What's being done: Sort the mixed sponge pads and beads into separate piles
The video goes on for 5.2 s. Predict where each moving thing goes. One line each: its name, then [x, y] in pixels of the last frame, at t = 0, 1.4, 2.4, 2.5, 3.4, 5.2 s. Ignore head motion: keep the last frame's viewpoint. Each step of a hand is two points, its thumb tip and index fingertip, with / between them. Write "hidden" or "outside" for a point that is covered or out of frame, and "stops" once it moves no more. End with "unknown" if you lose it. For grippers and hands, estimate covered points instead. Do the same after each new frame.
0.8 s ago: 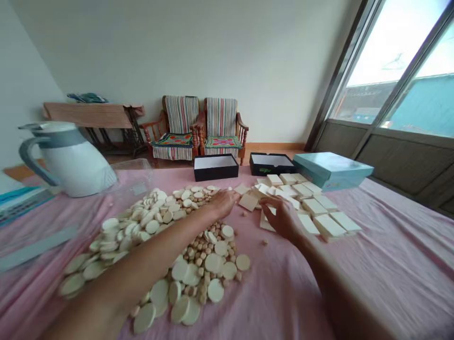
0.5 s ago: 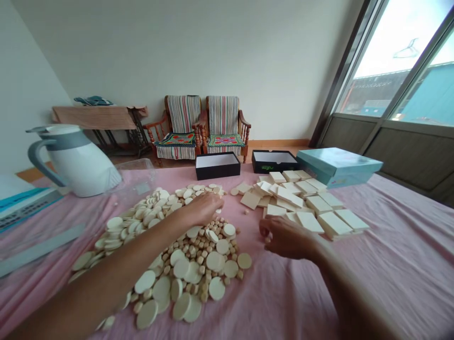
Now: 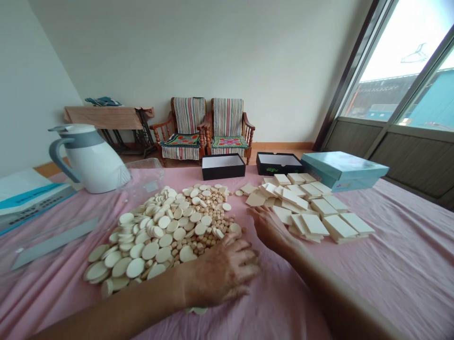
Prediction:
left hand: [256, 294]/[264, 274] [188, 240]/[193, 226] [187, 240]/[192, 233] [187, 240]/[192, 234] [187, 241]/[193, 237] [186, 243]/[192, 241]
right hand: [258, 220]/[247, 215] [290, 200]/[283, 187] [302, 193]/[289, 183] [301, 191]/[288, 183] [281, 182]/[275, 169] [269, 184]/[256, 183]

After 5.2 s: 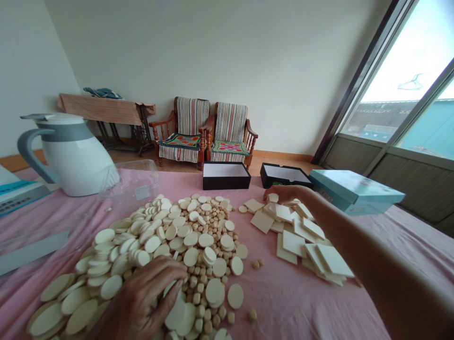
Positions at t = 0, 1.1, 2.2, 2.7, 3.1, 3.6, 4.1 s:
square cream sponge pad: hidden hidden [333, 233] [286, 266] [273, 282] stops
left hand: [180, 284]/[188, 280] [184, 282]/[189, 280] [183, 278]/[189, 275] [249, 279]/[258, 269] [269, 242]/[276, 233] [280, 222]/[285, 213] [255, 221]/[268, 216]
right hand: [278, 203]/[263, 199] [288, 222]/[280, 205] [335, 247]/[320, 223] [290, 289]/[275, 249] [309, 229]/[311, 221] [297, 235]/[292, 219] [271, 236]/[271, 220]

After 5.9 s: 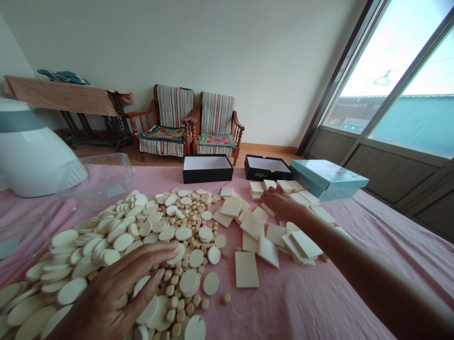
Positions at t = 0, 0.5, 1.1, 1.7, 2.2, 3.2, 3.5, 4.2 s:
right hand: [268, 208]/[263, 207] [270, 221]/[261, 204] [260, 201]/[246, 180] [269, 192]/[262, 184] [288, 210]/[278, 192] [286, 211]/[278, 192] [287, 212]/[275, 191] [287, 214]/[274, 191]

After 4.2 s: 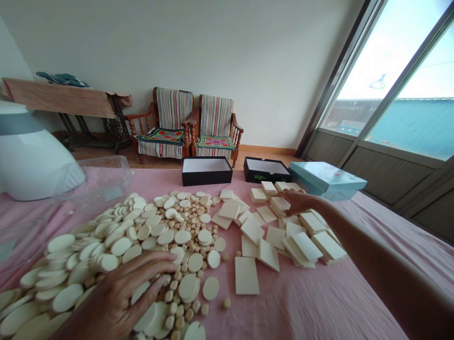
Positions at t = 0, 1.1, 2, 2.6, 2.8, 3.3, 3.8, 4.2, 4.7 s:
right hand: [287, 216]/[274, 193] [264, 228]/[251, 215] [261, 210]/[269, 207] [250, 239]/[255, 227] [251, 233]/[257, 224] [262, 208]/[269, 205] [264, 218]/[255, 213] [267, 219]/[261, 219] [260, 214]/[252, 209]

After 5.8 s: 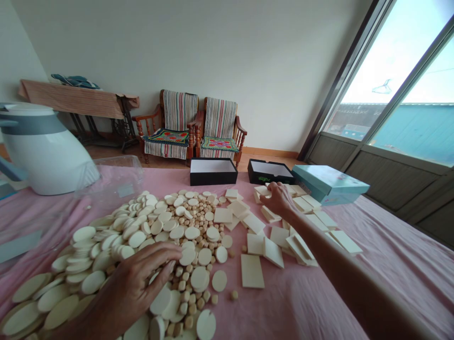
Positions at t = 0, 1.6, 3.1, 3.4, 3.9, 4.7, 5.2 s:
square cream sponge pad: [239, 208] [239, 208] [239, 208] [239, 208] [248, 206] [254, 207] [246, 203]
right hand: [262, 195]/[267, 193] [268, 196]/[265, 189] [283, 213]/[267, 200] [256, 215]/[247, 204] [251, 216]/[242, 201] [258, 213]/[248, 202] [245, 208]/[251, 207]

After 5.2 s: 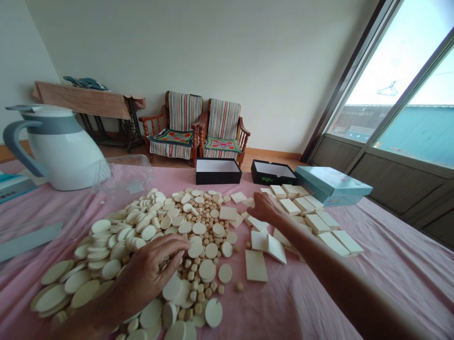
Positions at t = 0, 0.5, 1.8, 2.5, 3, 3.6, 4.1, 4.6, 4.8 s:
square cream sponge pad: [311, 245] [311, 245] [311, 245] [311, 245] [311, 245] [312, 244] [307, 244] [305, 246] [301, 228]
square cream sponge pad: [250, 202] [267, 191] stops
right hand: [249, 206]/[255, 205] [266, 191]/[271, 192] [283, 217]/[268, 204] [267, 221]/[265, 217] [277, 212]/[269, 210] [322, 258]/[297, 232] [312, 258]/[292, 231] [313, 261]/[293, 238] [301, 241]/[291, 220]

